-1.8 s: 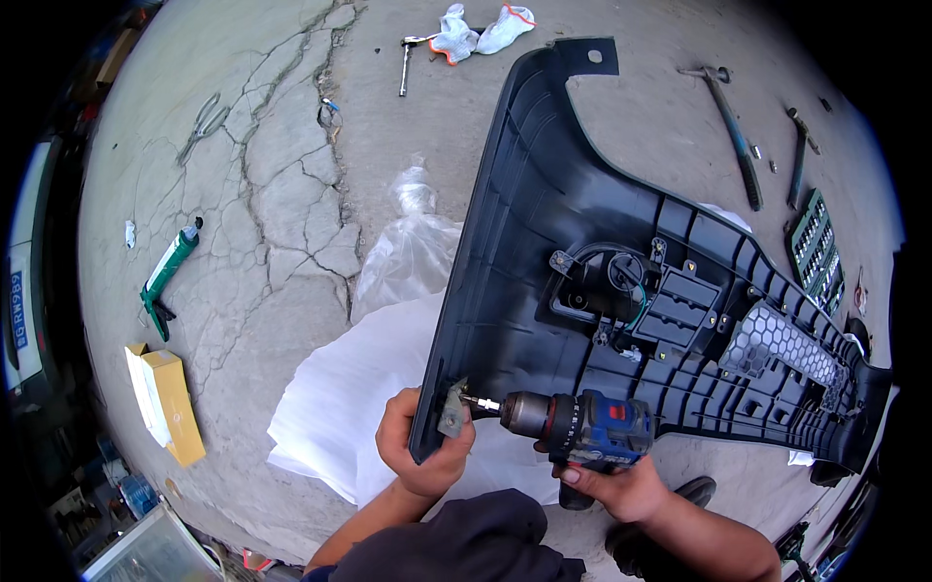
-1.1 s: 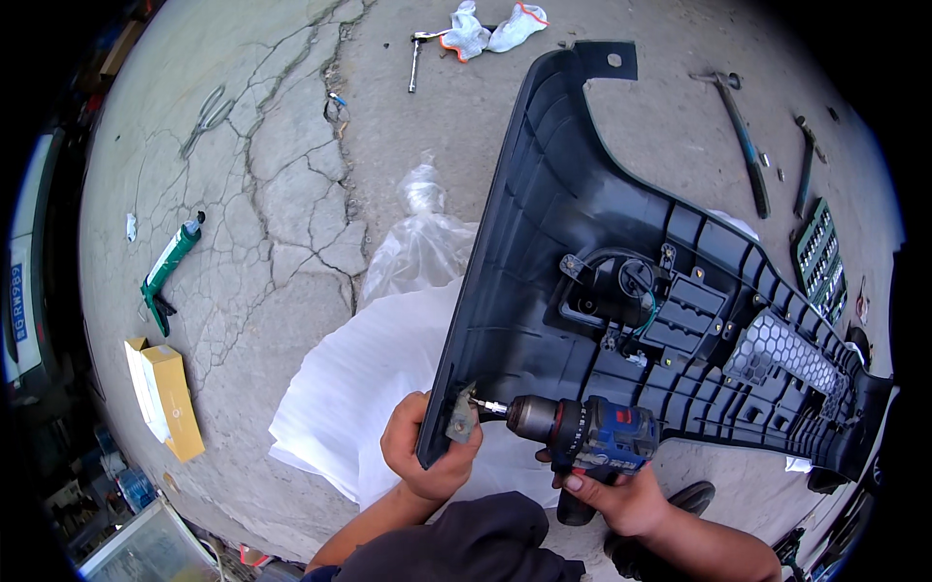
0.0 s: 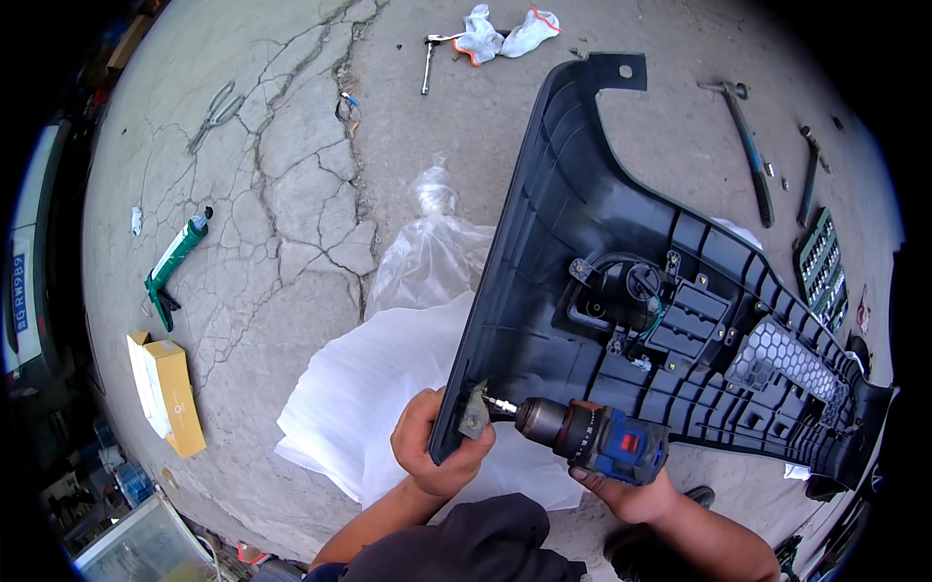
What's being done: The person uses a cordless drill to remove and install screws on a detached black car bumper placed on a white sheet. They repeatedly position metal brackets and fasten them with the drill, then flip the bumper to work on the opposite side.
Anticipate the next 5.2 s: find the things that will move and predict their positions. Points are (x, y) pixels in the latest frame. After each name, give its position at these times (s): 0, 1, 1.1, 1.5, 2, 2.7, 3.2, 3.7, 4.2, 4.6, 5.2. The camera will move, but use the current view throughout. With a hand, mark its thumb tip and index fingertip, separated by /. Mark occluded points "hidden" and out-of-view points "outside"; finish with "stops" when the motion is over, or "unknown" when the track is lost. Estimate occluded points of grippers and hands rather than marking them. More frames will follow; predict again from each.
blue cordless drill: (600, 439) (622, 442) (611, 466) (577, 486) (632, 463) (618, 453) (602, 483) (568, 456) (632, 505) (762, 559) (771, 530)
black car bumper: (695, 329) (702, 333) (706, 333) (710, 342) (715, 352) (709, 348) (730, 357) (803, 395) stops
metal angle bracket: (475, 413) (476, 412) (478, 419) (520, 434) (519, 454) (513, 448) (503, 426) (503, 452) stops
small screws: hidden hidden hidden hidden hidden hidden hidden (571, 457) (665, 467) hidden hidden
left hand: (481, 414)/(453, 396) (476, 418)/(443, 381) (466, 425)/(427, 382) (457, 424)/(466, 379) (463, 420)/(472, 385) (464, 419)/(428, 339) (459, 397)/(442, 390) (552, 450)/(584, 447) (664, 476)/(683, 449) (671, 459)/(669, 460) (811, 473)/(803, 474)
right hand: (570, 480)/(576, 410) (589, 483)/(585, 444) (583, 498)/(576, 473) (552, 505)/(546, 486) (585, 479)/(575, 455) (562, 468)/(552, 439) (554, 495)/(551, 474) (520, 455)/(525, 435) (589, 514)/(586, 491) (730, 563)/(731, 553) (759, 517)/(752, 513)

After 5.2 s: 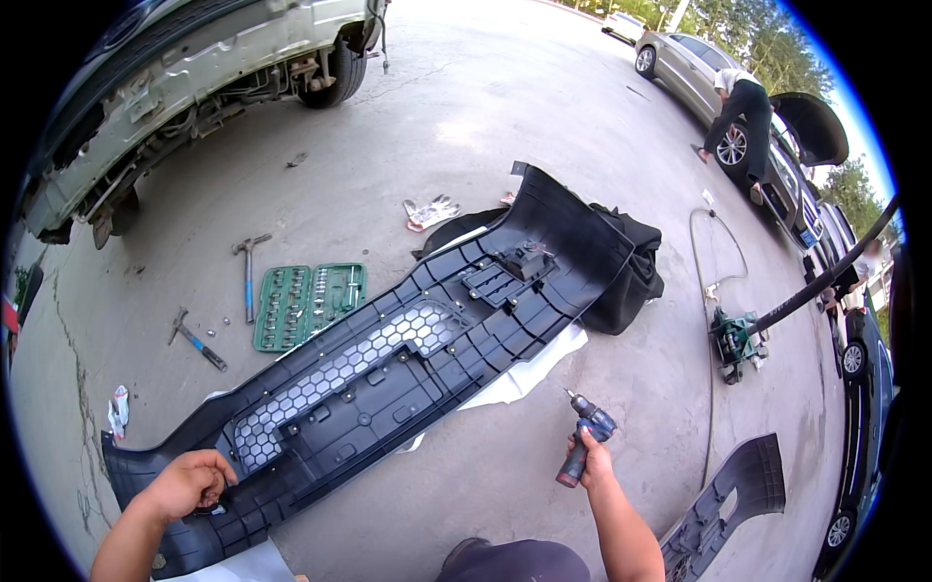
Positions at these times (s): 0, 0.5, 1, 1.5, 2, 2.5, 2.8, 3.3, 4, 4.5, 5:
blue cordless drill: (590, 428) (600, 424) (615, 422) (635, 419) (635, 419) hidden hidden hidden hidden hidden hidden
metal angle bracket: hidden hidden hidden hidden hidden hidden (520, 204) (538, 160) (623, 215) (591, 222) (560, 275)
left hand: (215, 482)/(230, 484) (200, 455)/(216, 463) (270, 357)/(270, 359) (402, 284)/(397, 286) (427, 265)/(422, 266) (433, 248)/(437, 255) (465, 324)/(476, 326) (460, 275)/(469, 277) (620, 239)/(617, 217) (593, 244)/(584, 224) (548, 275)/(557, 275)
right hand: (583, 429)/(578, 434) (587, 427)/(582, 434) (598, 438)/(609, 446) (685, 444)/(694, 460) (731, 492)/(735, 494) (599, 200)/(597, 205) (531, 200)/(534, 200) (545, 164)/(546, 163) (627, 228)/(626, 218) (593, 229)/(584, 222) (626, 412)/(628, 415)

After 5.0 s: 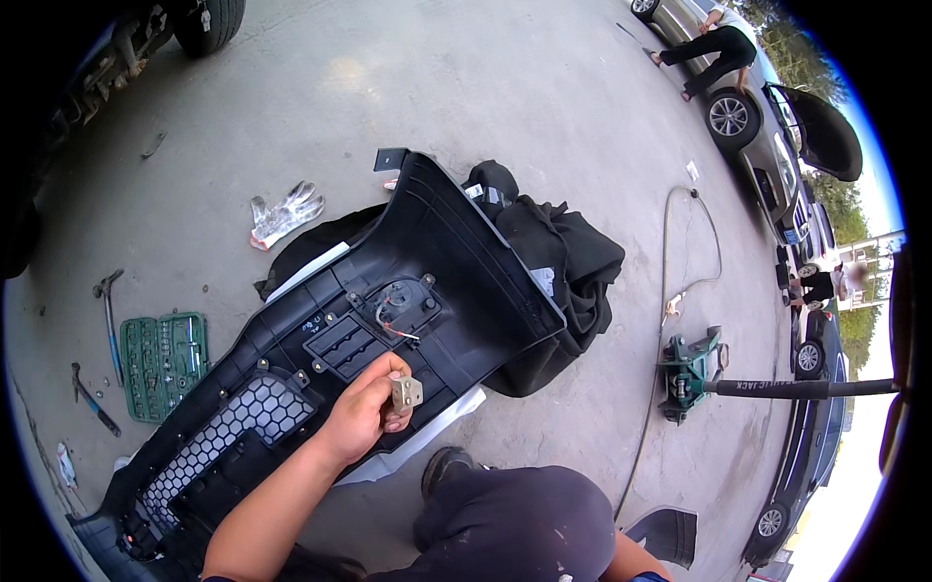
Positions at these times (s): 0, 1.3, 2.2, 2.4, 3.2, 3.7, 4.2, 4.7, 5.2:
metal angle bracket: (406, 393) (345, 364) (348, 371) (342, 375) (348, 375) (349, 372) (346, 374) (348, 379) (334, 352)
left hand: (394, 380)/(406, 383) (332, 338)/(353, 350) (333, 349)/(352, 357) (332, 355)/(341, 360) (336, 350)/(344, 359) (337, 347)/(346, 357) (330, 351)/(344, 356) (333, 356)/(347, 353) (314, 327)/(338, 330)
right hand: (515, 482)/(520, 479) (464, 417)/(460, 383) (457, 416)/(446, 381) (455, 429)/(440, 391) (450, 429)/(439, 399) (452, 429)/(442, 401) (456, 430)/(446, 402) (467, 434)/(445, 392) (456, 425)/(440, 386)

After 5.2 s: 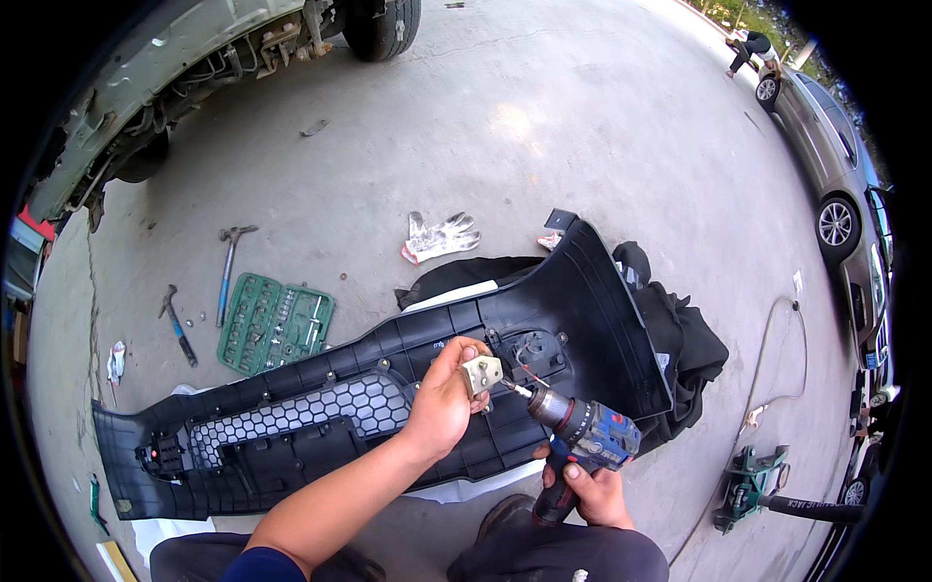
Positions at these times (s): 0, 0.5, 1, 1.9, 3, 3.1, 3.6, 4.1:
blue cordless drill: (590, 434) (579, 440) (580, 438) (579, 440) (585, 465) (587, 470) (606, 504) (597, 509)
metal angle bracket: (482, 374) (487, 381) (487, 389) (488, 390) (501, 417) (505, 424) (538, 472) hidden
left hand: (469, 347)/(488, 356) (482, 353)/(493, 362) (486, 362)/(492, 368) (490, 369)/(490, 375) (503, 402)/(507, 408) (506, 410)/(511, 416) (515, 455)/(514, 467) (500, 507)/(490, 503)
right hand: (566, 467)/(558, 431) (557, 471)/(556, 436) (558, 472)/(554, 442) (553, 474)/(552, 451) (560, 493)/(563, 468) (561, 496)/(565, 470) (593, 522)/(596, 498) (593, 523)/(584, 517)

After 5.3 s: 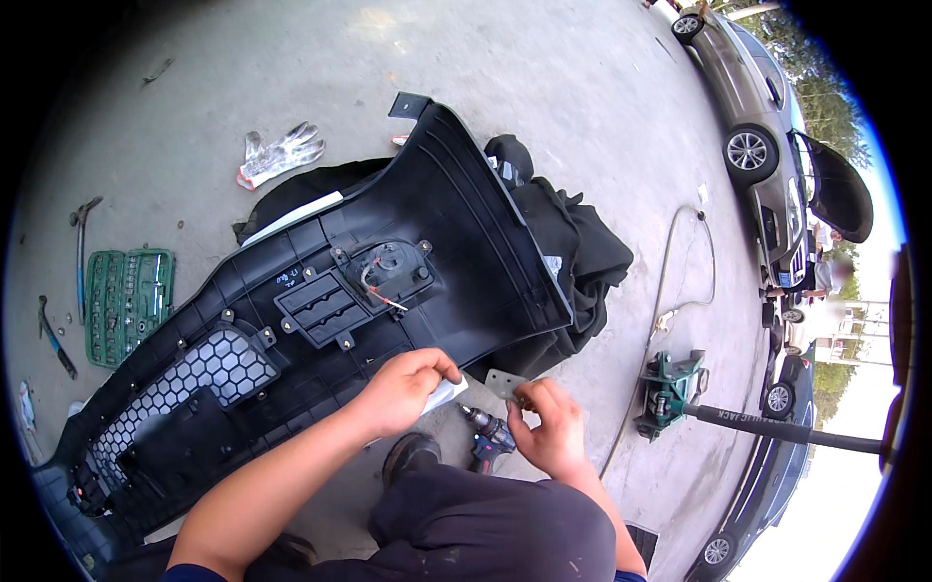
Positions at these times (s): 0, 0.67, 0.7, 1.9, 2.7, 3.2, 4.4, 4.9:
metal angle bracket: (505, 384) (531, 303) (531, 302) stops
left hand: (439, 376)/(453, 377) (531, 306)/(547, 326) (531, 305)/(546, 325) (534, 306)/(532, 301) stops
right hand: (512, 408)/(518, 395) (560, 321)/(562, 305) (559, 319)/(561, 305) stops

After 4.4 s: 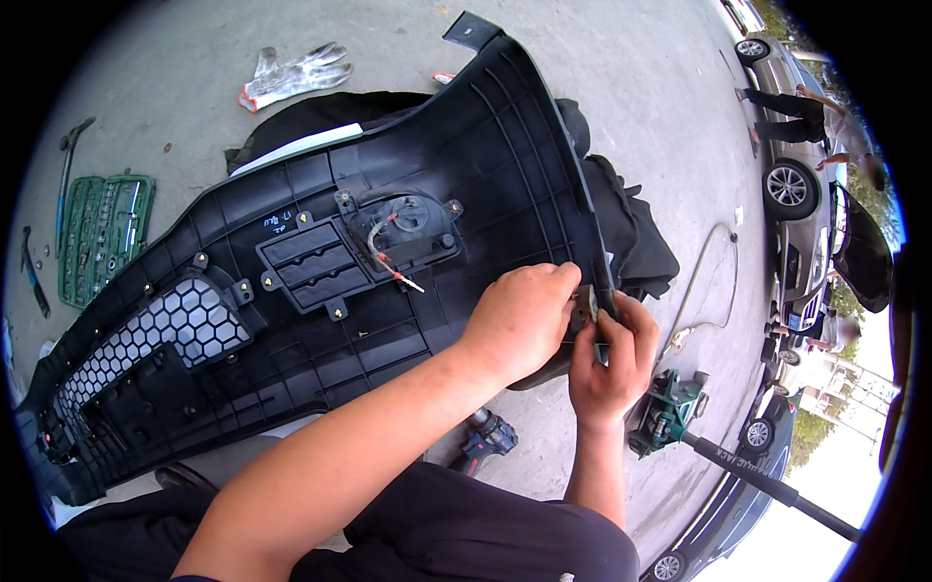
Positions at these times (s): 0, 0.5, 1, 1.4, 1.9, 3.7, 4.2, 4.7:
left hand: (570, 301)/(559, 297) (574, 301)/(564, 302) (573, 298)/(560, 298) (575, 296)/(561, 304) (532, 344)/(547, 330) (555, 296)/(568, 316) (569, 314)/(574, 311) (573, 311)/(578, 314)

